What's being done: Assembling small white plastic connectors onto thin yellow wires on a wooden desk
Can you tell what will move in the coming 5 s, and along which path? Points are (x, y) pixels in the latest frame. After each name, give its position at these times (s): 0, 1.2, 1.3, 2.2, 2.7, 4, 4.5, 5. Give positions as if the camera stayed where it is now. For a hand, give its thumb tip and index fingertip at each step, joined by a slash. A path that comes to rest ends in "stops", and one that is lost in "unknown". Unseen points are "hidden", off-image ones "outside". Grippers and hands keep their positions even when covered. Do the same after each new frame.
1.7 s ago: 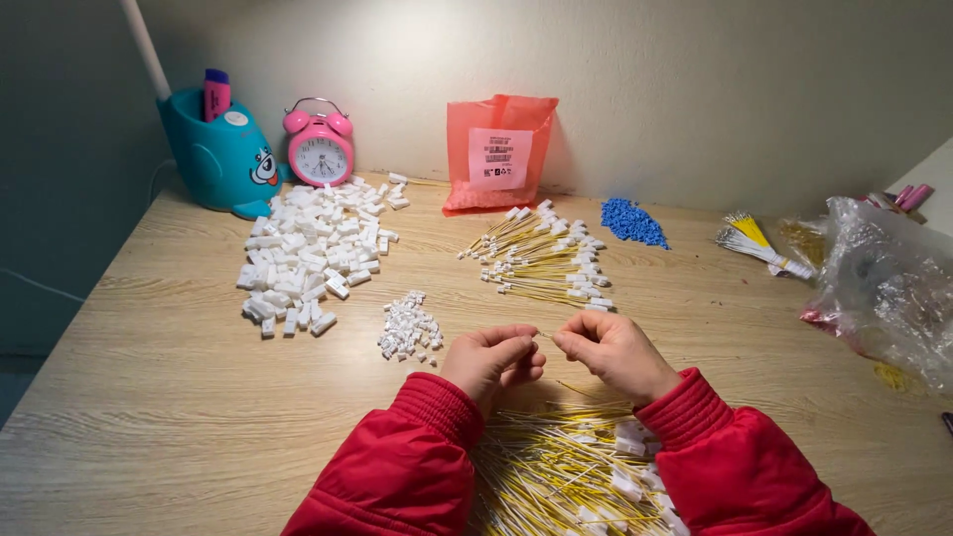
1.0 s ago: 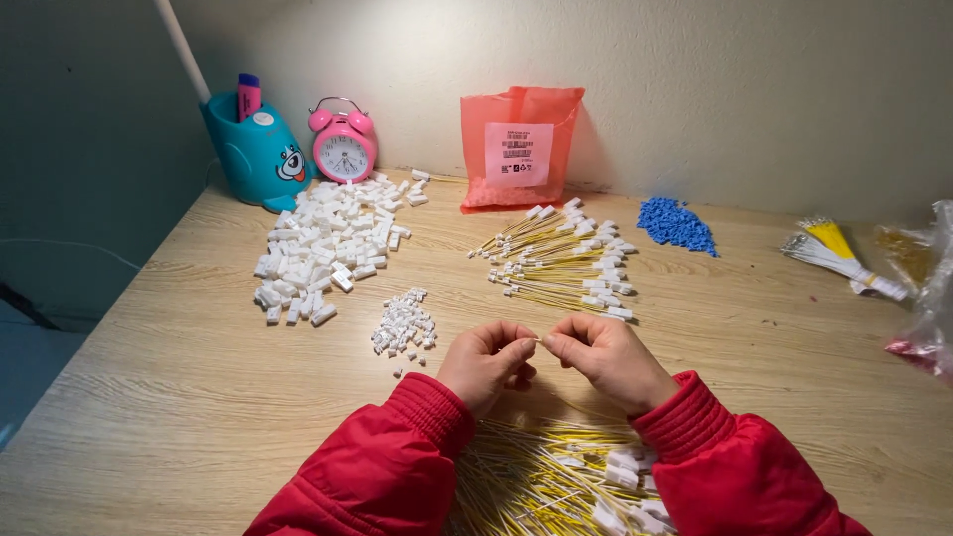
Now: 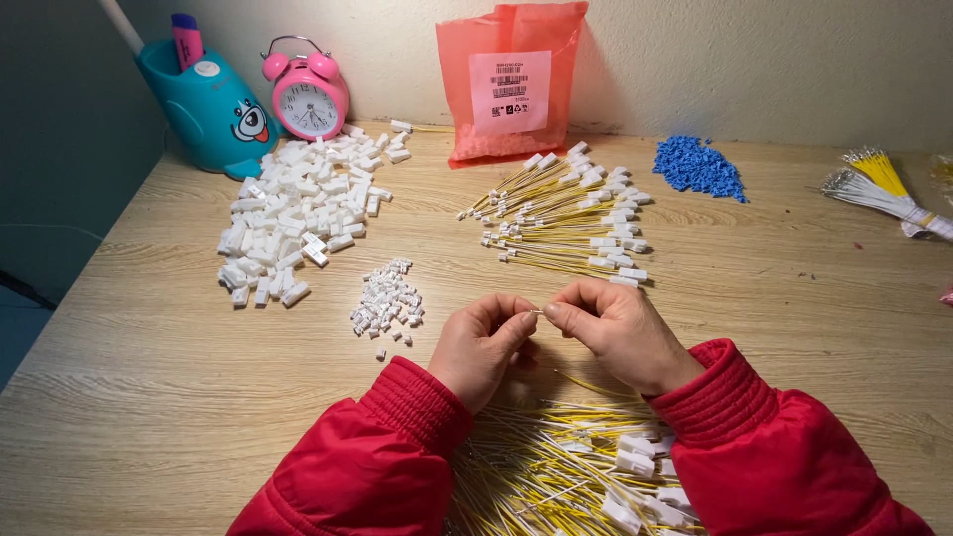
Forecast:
yellow wire with white plug: (542, 311) (541, 315) (541, 315) (542, 314) (542, 315) (582, 298) stops
yellow wire with white plug: hidden hidden hidden hidden hidden hidden (609, 409) (673, 434)
small white connector: (535, 313) (527, 313) (530, 313) (531, 313) (534, 314) (519, 276) stops
left hand: (538, 316)/(538, 317) (521, 314)/(521, 306) (522, 315)/(522, 306) (523, 316)/(518, 302) (525, 315)/(518, 301) (517, 309)/(514, 283) (541, 343)/(544, 316) (543, 345)/(549, 321)
right hand: (549, 310)/(546, 316) (552, 316)/(550, 321) (553, 315)/(552, 320) (559, 313)/(560, 319) (554, 315)/(552, 319) (674, 368)/(672, 368) (668, 420)/(671, 411) (744, 466)/(736, 442)

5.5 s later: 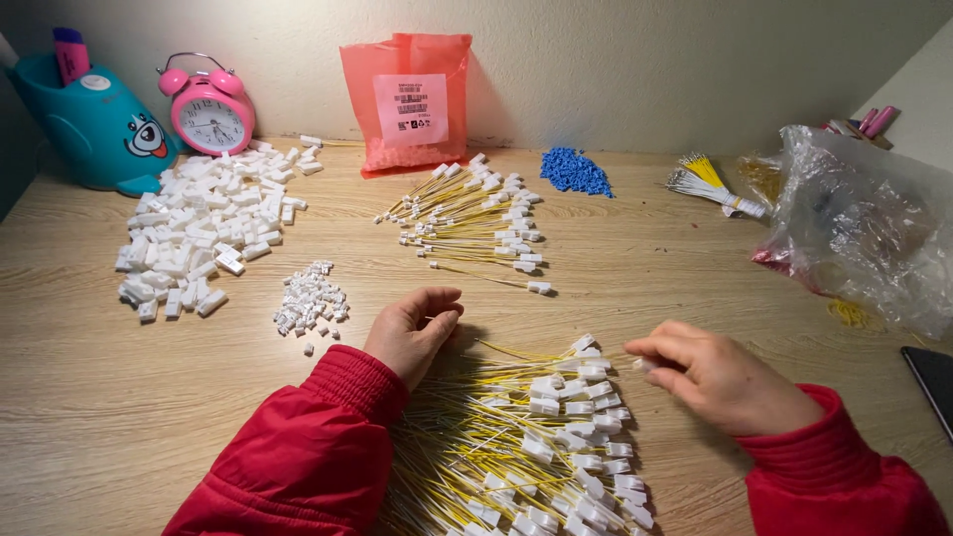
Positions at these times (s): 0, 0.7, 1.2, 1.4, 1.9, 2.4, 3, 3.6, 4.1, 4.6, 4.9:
yellow wire with white plug: (490, 278) (476, 269) (456, 231) (467, 234) stops
yellow wire with white plug: (599, 365) (482, 290) (477, 240) (485, 254) (489, 296) (484, 290) (466, 297) (456, 295) stops
small white connector: (433, 265) (429, 264) (414, 227) (414, 223) (414, 223) hidden hidden hidden hidden hidden hidden
left hand: (455, 316)/(461, 297) (446, 307)/(441, 284) (450, 304)/(445, 284) (453, 288)/(458, 292) (489, 299)/(486, 305) (444, 305)/(445, 311) (440, 307)/(439, 312) (438, 291)/(440, 290) (448, 298)/(447, 302) (446, 296)/(448, 304) (435, 291)/(442, 296)
right hand: (649, 373)/(625, 353) (514, 292)/(507, 288) (493, 241)/(488, 238) (511, 256)/(508, 246) (500, 299)/(501, 288) (533, 288)/(530, 279) (488, 289)/(479, 278) (466, 295)/(464, 303) (467, 295)/(463, 300) stops

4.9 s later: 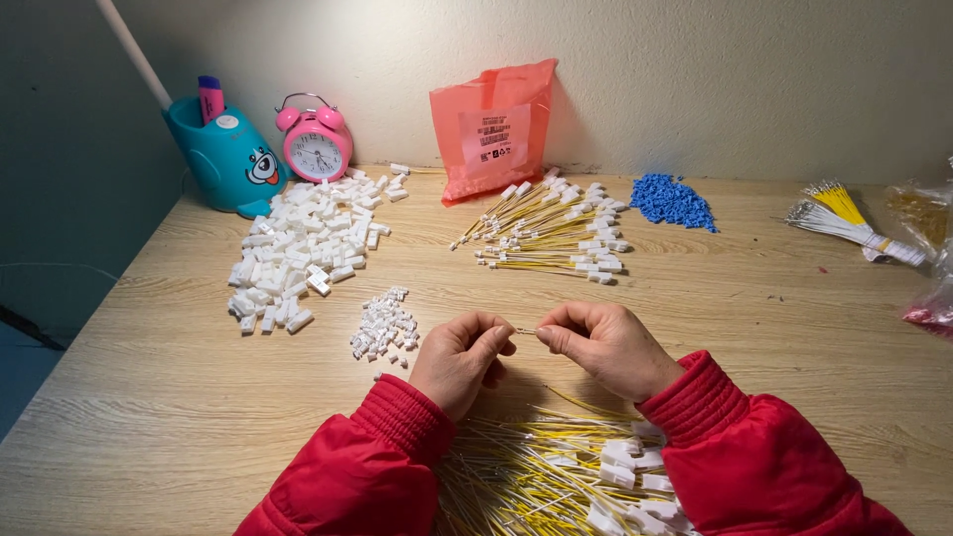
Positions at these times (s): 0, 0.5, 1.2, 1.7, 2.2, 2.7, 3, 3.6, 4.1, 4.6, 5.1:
small white connector: hidden hidden hidden hidden hidden (502, 330) (511, 331) (513, 338) stops
left hand: (506, 330)/(513, 335) (517, 336)/(517, 338) (518, 336)/(518, 339) (397, 322)/(405, 308) (409, 362)/(409, 354) (502, 334)/(499, 324) (505, 336)/(505, 324) (513, 345)/(513, 330) (518, 347)/(515, 334) (515, 342)/(512, 328) (514, 340)/(507, 327)

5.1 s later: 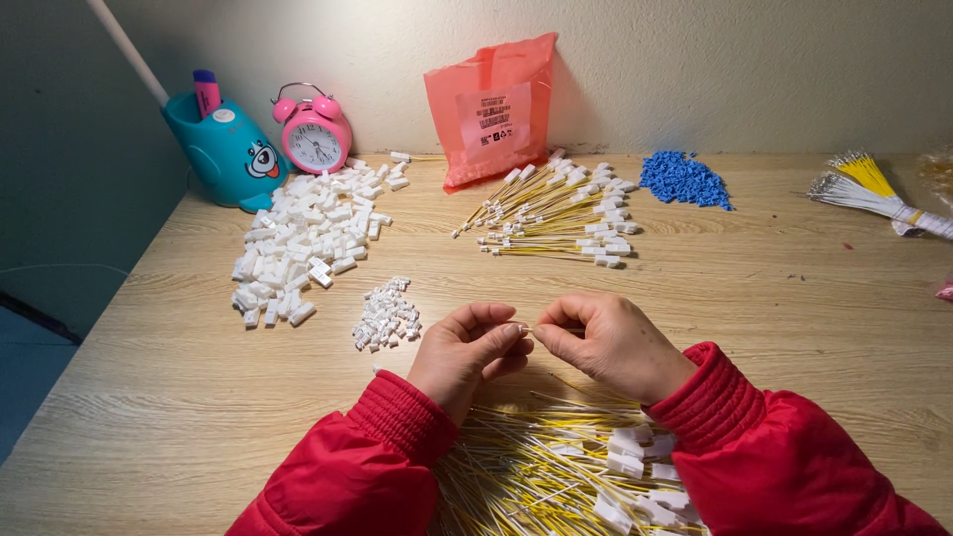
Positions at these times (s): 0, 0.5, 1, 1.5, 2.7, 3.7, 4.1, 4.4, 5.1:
yellow wire with white plug: (532, 329) (532, 333) (545, 312) (578, 331) (567, 278) stops
yellow wire with white plug: hidden hidden hidden hidden (607, 406) (630, 322) (568, 369) (574, 358) (546, 346)
small white connector: (523, 328) (525, 332) (529, 310) (519, 313) (515, 258) stops
left hand: (516, 329)/(510, 315) (518, 330)/(509, 313) (511, 322)/(503, 306) (542, 354)/(551, 340) (569, 415)/(566, 405) (583, 379)/(566, 362) (565, 371)/(565, 370) (539, 362)/(538, 365) (519, 342)/(514, 350)
right hand: (543, 332)/(540, 336) (539, 337)/(536, 339) (550, 314)/(541, 310) (623, 335)/(607, 328) (641, 309)/(635, 294) (704, 339)/(698, 327) (581, 374)/(574, 370) (625, 360)/(615, 352) (568, 336)/(556, 323)

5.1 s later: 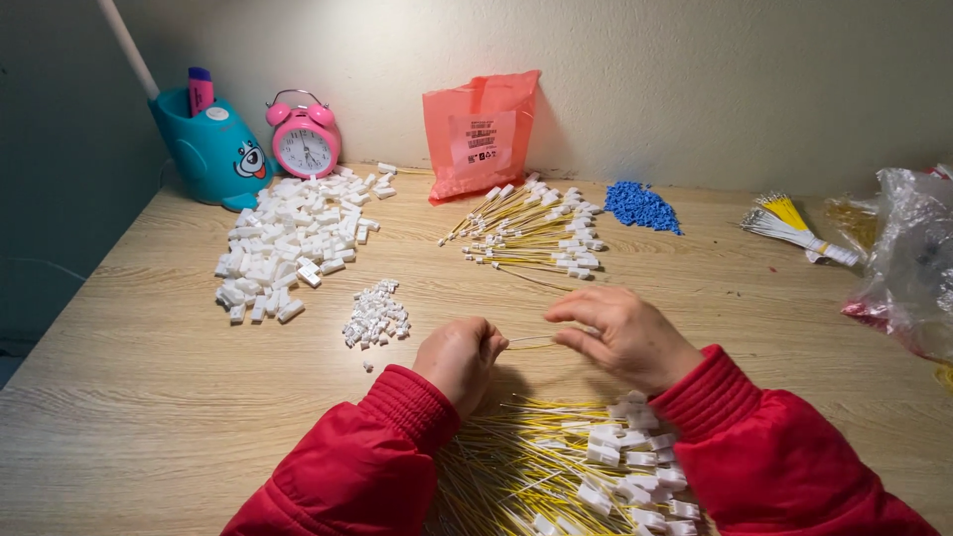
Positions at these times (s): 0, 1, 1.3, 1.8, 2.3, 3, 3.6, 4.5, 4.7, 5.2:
yellow wire with white plug: (529, 342) (513, 334) (514, 334) (516, 330) (518, 335) (519, 336) (521, 335) (529, 322) stops
small white connector: (368, 366) (368, 366) (368, 366) (368, 366) (368, 366) (368, 366) (368, 366) (518, 327) stops
left hand: (502, 341)/(496, 349) (510, 342)/(505, 332) (505, 337)/(504, 339) (498, 327)/(500, 323) (511, 334)/(511, 334) (508, 334)/(507, 337) (369, 373)/(368, 347) (520, 338)/(518, 324) (506, 324)/(509, 314) (519, 333)/(516, 326)
right hand: (551, 331)/(540, 320) (524, 334)/(519, 338) (523, 337)/(514, 339) (531, 330)/(522, 338) (528, 336)/(524, 345) (524, 334)/(519, 341) (531, 337)/(529, 341) (536, 322)/(529, 325) stops

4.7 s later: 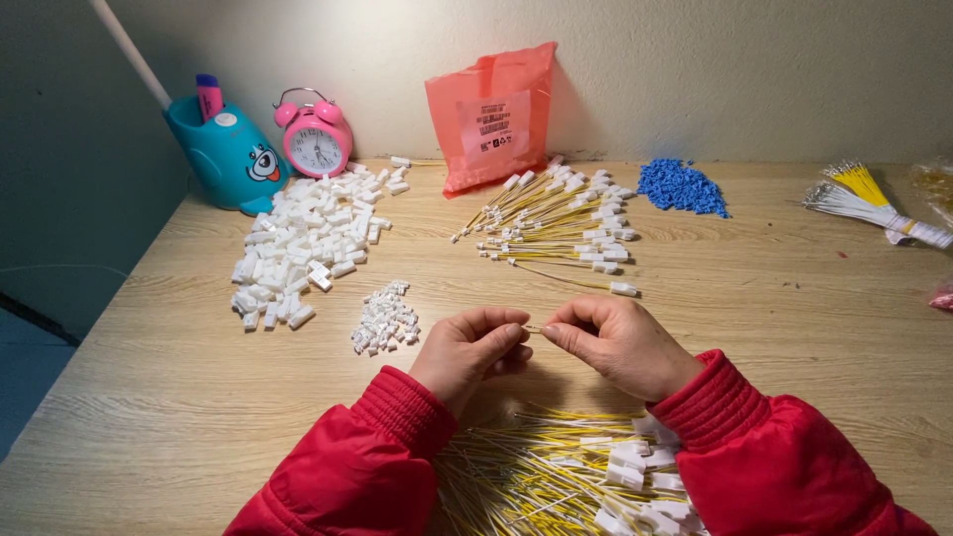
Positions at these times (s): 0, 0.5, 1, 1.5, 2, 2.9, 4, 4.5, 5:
left hand: (519, 330)/(524, 317) (532, 339)/(531, 330) (532, 341)/(532, 334) (537, 343)/(536, 338) (517, 333)/(518, 320) (522, 339)/(517, 318) (534, 347)/(526, 325) (532, 345)/(523, 320) (530, 342)/(520, 316)
right hand: (547, 329)/(541, 334) (546, 330)/(539, 334) (545, 341)/(536, 343) (545, 343)/(538, 345) (549, 340)/(543, 345) (551, 343)/(549, 349) (550, 346)/(554, 354) (550, 345)/(545, 352) (546, 344)/(544, 350)

